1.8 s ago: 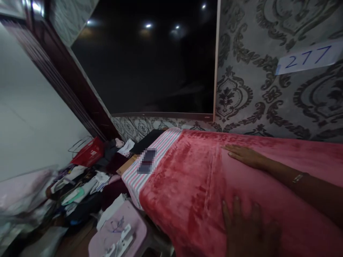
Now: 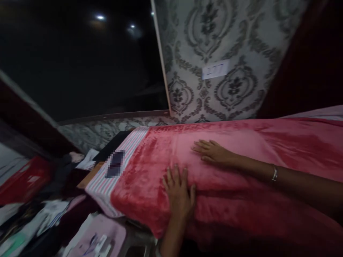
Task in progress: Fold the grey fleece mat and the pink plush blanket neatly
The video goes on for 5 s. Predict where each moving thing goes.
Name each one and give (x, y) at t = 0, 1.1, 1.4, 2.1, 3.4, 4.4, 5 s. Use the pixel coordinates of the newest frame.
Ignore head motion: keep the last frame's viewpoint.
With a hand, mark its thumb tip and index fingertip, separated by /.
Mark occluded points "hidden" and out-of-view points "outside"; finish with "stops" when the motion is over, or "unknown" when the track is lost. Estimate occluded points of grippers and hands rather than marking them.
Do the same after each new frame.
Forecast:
pink plush blanket: (220, 164) (214, 158) (216, 161) (215, 157) (219, 160) (223, 159) (222, 158)
left hand: (192, 185)/(189, 169) (238, 189)/(244, 174) (274, 186)/(280, 170) (263, 185)/(275, 176) unknown
right hand: (200, 158)/(191, 149) (235, 136)/(229, 129) (253, 138)/(244, 131) (245, 130)/(238, 127) (253, 159)/(243, 148) (252, 159)/(242, 148) (254, 159)/(246, 147)

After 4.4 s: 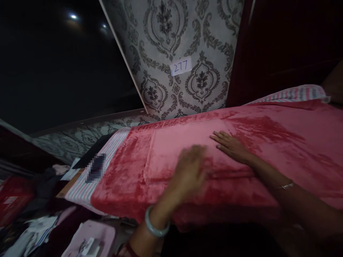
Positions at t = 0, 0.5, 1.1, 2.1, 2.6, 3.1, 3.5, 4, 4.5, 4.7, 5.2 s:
pink plush blanket: (190, 148) (192, 148) (189, 150) (191, 159) (188, 156) (185, 156) (187, 158) stops
left hand: (203, 169)/(199, 151) (170, 159)/(165, 148) (155, 151)/(151, 148) (151, 140)/(152, 141) (151, 132)/(149, 132) (153, 135)/(152, 136) (151, 164)/(146, 154) (147, 174)/(138, 162) (147, 184)/(147, 171) (146, 185)/(146, 173) unknown
right hand: (215, 145)/(209, 136) (216, 144)/(212, 135) (231, 145)/(231, 137) (224, 133)/(222, 129) (219, 129)/(218, 120) (220, 133)/(221, 126) (236, 158)/(235, 142) (245, 172)/(247, 150) (252, 177)/(243, 159) (253, 177)/(244, 159) (260, 174)/(250, 153)

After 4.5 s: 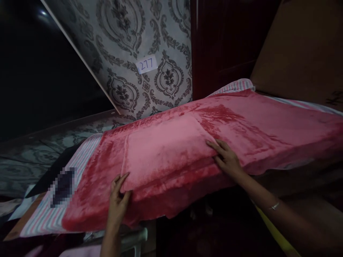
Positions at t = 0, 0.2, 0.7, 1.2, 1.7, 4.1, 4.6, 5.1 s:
pink plush blanket: (165, 150) (166, 150) (165, 152) (164, 151) (165, 152) (166, 152) (168, 150) (173, 146)
right hand: (215, 154)/(207, 142) (216, 154)/(208, 141) (219, 150)/(211, 136) (216, 151)/(212, 141) (184, 156)/(178, 143) unknown

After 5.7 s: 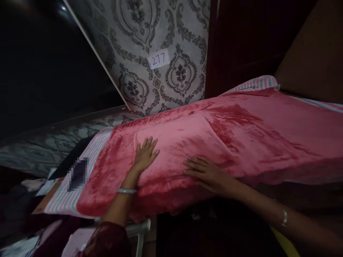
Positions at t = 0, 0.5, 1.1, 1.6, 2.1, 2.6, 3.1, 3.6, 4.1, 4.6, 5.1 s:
pink plush blanket: (177, 146) (174, 148) (170, 148) (167, 150) (170, 154) (171, 153) (170, 153) (170, 154) (169, 150) (175, 150) (171, 153)
left hand: (157, 150)/(156, 140) (166, 159)/(167, 146) (195, 167)/(200, 150) (208, 172)/(210, 154) (208, 171)/(210, 154) (210, 173)/(211, 156) (190, 175)/(187, 158) (193, 175)/(186, 159) (170, 175)/(166, 160) stops
right hand: (195, 179)/(182, 171) (215, 162)/(209, 147) (207, 142)/(199, 135) (187, 120)/(185, 117) (189, 116)/(188, 113) (178, 135)/(174, 128) (164, 146)/(157, 137) (164, 131)/(161, 126) (148, 151)/(141, 143) (143, 137)/(142, 133) (155, 140)/(152, 133)

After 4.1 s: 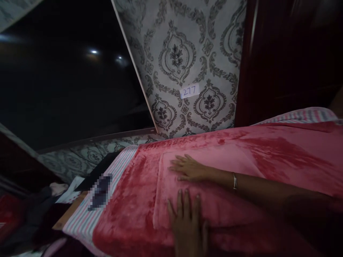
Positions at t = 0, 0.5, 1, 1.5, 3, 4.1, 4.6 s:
pink plush blanket: (203, 184) (208, 185) (204, 188) (203, 186) (206, 185) (209, 182) (206, 185)
left hand: (204, 219)/(200, 197) (205, 220)/(199, 197) (206, 218)/(199, 197) (240, 227)/(231, 201) (298, 249)/(288, 208) (198, 212)/(189, 194) (195, 211)/(188, 193)
right hand: (177, 179)/(169, 167) (170, 161)/(168, 156) (185, 168)/(180, 157) (202, 162)/(195, 153) (224, 149)/(218, 145) (167, 169)/(165, 161) (168, 163)/(166, 155)

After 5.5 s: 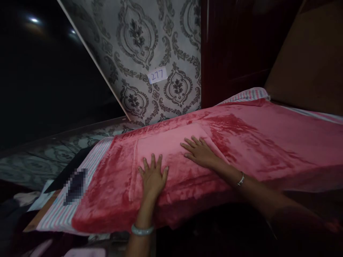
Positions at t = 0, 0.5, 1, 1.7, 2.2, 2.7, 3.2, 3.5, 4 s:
left hand: (166, 166)/(160, 154) (166, 166)/(160, 155) (177, 147)/(174, 137) (162, 139)/(160, 134) (148, 140)/(146, 139) (149, 140)/(144, 138) (180, 165)/(175, 152) unknown
right hand: (183, 154)/(181, 144) (207, 156)/(203, 146) (191, 144)/(187, 136) (182, 132)/(181, 129) (182, 133)/(181, 129) (182, 133)/(182, 129) (183, 135)/(183, 129) (187, 161)/(183, 149) (210, 175)/(204, 156)

